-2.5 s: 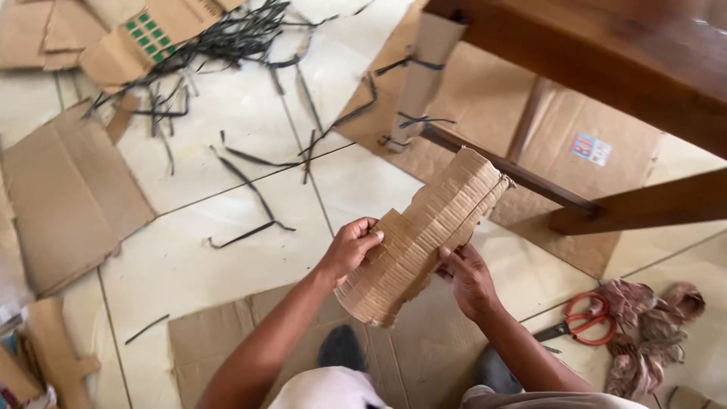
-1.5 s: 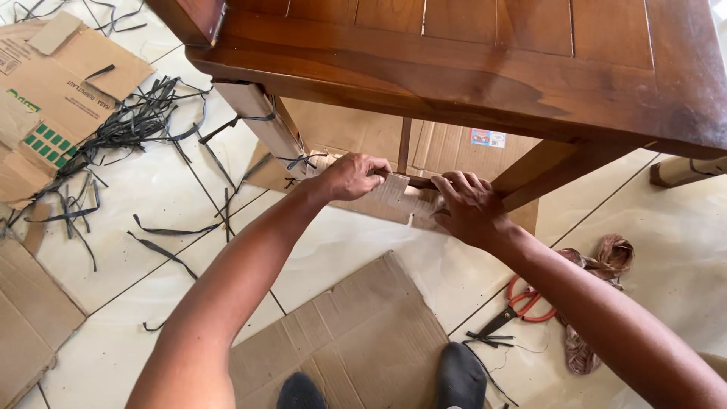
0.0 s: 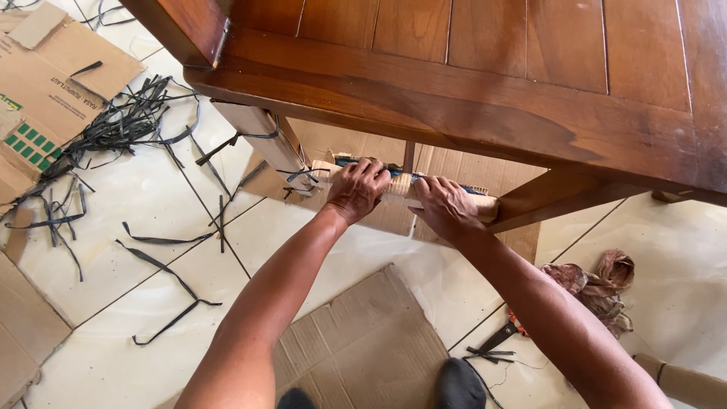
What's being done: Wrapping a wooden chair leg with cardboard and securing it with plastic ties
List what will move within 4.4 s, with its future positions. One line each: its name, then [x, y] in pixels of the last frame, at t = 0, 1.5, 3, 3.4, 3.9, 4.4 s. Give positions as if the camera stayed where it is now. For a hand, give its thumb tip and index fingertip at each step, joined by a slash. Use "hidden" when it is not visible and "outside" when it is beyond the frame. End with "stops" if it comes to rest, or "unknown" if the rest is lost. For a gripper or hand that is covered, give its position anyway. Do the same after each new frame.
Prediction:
creased brown cardboard piece: [400, 186] [401, 187] [397, 187] [397, 189] [399, 190] [397, 208]
left hand: [383, 182]/[382, 177] [392, 202]/[388, 172] [394, 165]/[379, 168] [394, 167]/[376, 178] [380, 204]/[387, 172] [367, 220]/[377, 211]
right hand: [417, 212]/[423, 189] [407, 208]/[416, 185] [410, 201]/[426, 189] [416, 188]/[427, 189] [433, 174]/[433, 166] [421, 222]/[418, 202]

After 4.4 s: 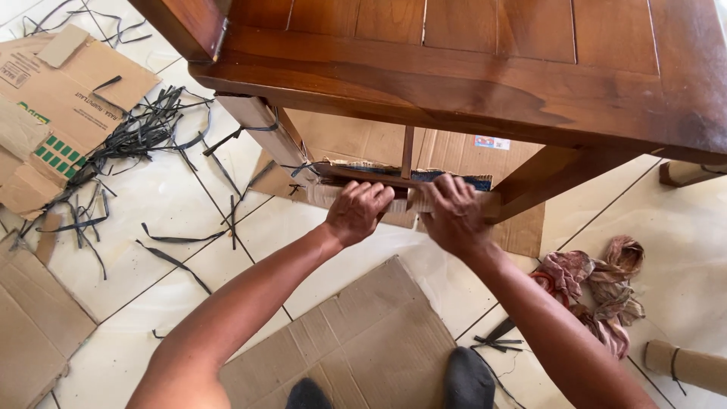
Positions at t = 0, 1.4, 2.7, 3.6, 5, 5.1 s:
creased brown cardboard piece: [403, 195] [365, 258] [348, 274] [268, 268] [334, 264] [335, 266]
red-handled scissors: [505, 326] [500, 336] [390, 340] [339, 363] [346, 300] [348, 303]
left hand: [375, 208]/[384, 198] [341, 284]/[363, 271] [360, 340]/[362, 332] [315, 315]/[303, 304] [329, 320]/[340, 319] [342, 328]/[355, 322]
right hand: [426, 209]/[424, 189] [509, 345]/[497, 313] [396, 332]/[401, 308] [354, 359]/[355, 349] [360, 317]/[364, 287] [364, 320]/[366, 298]

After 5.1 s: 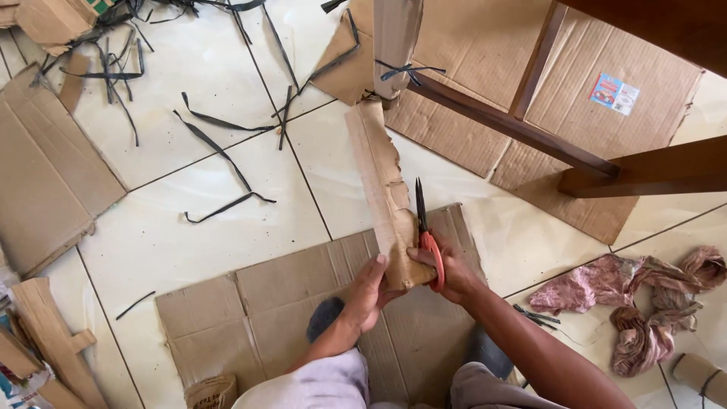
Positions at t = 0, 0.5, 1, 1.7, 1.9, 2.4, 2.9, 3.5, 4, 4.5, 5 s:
creased brown cardboard piece: [386, 193] [340, 186] [351, 185] [352, 191] [351, 192] [350, 198] [356, 204] [359, 210] [358, 220] [366, 233] [369, 228]
red-handled scissors: [426, 236] [434, 286] [429, 291] [430, 291] [430, 292] [425, 291] stops
left hand: [383, 257]/[391, 254] [370, 233]/[374, 221] [377, 237]/[375, 226] [380, 242]/[375, 229] [381, 243]/[376, 230] [388, 246]/[375, 235] [392, 257]/[380, 248] [375, 239]/[373, 239] [381, 244]/[379, 249] [388, 259]/[385, 257] [370, 227]/[361, 213]
right hand: [411, 256]/[414, 234] [427, 287]/[412, 278] [422, 292]/[404, 283] [421, 291]/[407, 293] [421, 288]/[407, 292] [412, 281]/[416, 304] [412, 283]/[421, 300] [409, 280]/[413, 292] [406, 286]/[417, 302] [403, 304]/[410, 315] [412, 286]/[420, 307]

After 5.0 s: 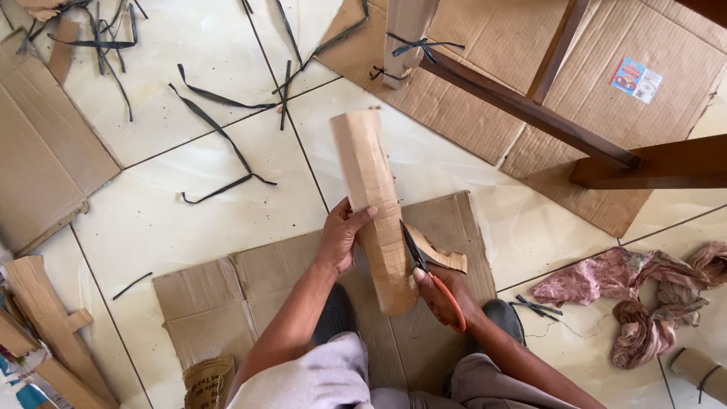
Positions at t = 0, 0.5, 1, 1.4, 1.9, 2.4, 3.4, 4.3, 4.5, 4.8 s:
creased brown cardboard piece: [376, 211] [383, 235] [391, 249] [395, 254] [391, 255] [397, 269] [411, 289] [413, 290] [413, 289] [400, 270]
red-handled scissors: [429, 276] [430, 275] [428, 273] [428, 268] [426, 270] [423, 263] [428, 249] [428, 227] [431, 219] [457, 221]
left hand: [378, 211]/[368, 195] [379, 224]/[375, 213] [386, 235]/[383, 228] [392, 242]/[388, 234] [371, 214]/[363, 202] [380, 217]/[373, 209] [406, 239]/[402, 227] [409, 237]/[406, 226] [407, 238]/[406, 227] [381, 221]/[380, 216]
right hand: [417, 272]/[425, 294] [422, 276]/[412, 269] [405, 274]/[407, 280] [418, 265]/[406, 277] [414, 266]/[410, 270] [404, 260]/[404, 276] [411, 250]/[401, 258] [416, 223]/[419, 244] [421, 211]/[425, 233] [461, 220]/[462, 211]

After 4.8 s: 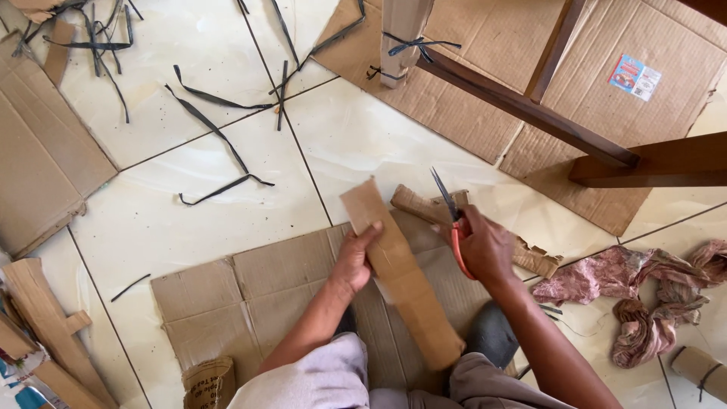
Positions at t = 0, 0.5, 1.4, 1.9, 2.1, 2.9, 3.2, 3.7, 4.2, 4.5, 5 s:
creased brown cardboard piece: [400, 275] [368, 220] [379, 175] [480, 171] [490, 120] [511, 101] [512, 99] [508, 100] [506, 111] [507, 109] [470, 117]
red-handled scissors: [456, 225] [522, 249] [508, 247] [530, 251] stops
narrow ragged cardboard strip: [483, 232] [510, 255] [684, 310] stops
left hand: [379, 226]/[378, 221] [310, 194]/[321, 186] [345, 153]/[351, 130] [478, 134]/[477, 105] [446, 124]/[423, 131] [455, 90]/[486, 52] [461, 83]/[485, 53] [454, 84]/[468, 66] [451, 92]/[468, 79] [448, 94]/[469, 75] [498, 161]/[472, 155]
right hand: [459, 224]/[460, 215] [517, 251]/[514, 240] [502, 263]/[515, 229] [481, 243]/[474, 212] [535, 185]/[553, 151] [539, 134]/[568, 88] [538, 139]/[560, 96] [550, 133]/[560, 99] [542, 152]/[556, 125] [529, 147]/[554, 101] [479, 180]/[501, 157]

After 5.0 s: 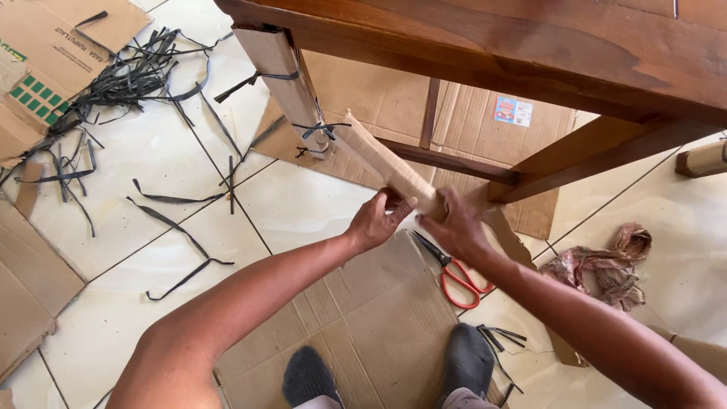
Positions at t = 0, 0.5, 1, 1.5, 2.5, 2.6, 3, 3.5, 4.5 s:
creased brown cardboard piece: [392, 170] [372, 246] [394, 205] [425, 165] [423, 158] [422, 158] [419, 159] [424, 157] [426, 155]
left hand: [420, 201]/[405, 200] [396, 244]/[376, 225] [389, 213]/[404, 188] [391, 168]/[390, 139] [380, 153]/[390, 140] [381, 152]/[388, 139] [381, 156]/[381, 145] [399, 163]/[411, 128] [409, 161]/[413, 132]
right hand: [415, 220]/[430, 196] [407, 260]/[411, 249] [426, 220]/[427, 194] [450, 195]/[464, 168] [450, 184]/[455, 161] [451, 184]/[460, 161] [446, 182]/[450, 154] [437, 176]/[456, 164] [436, 212]/[446, 198]

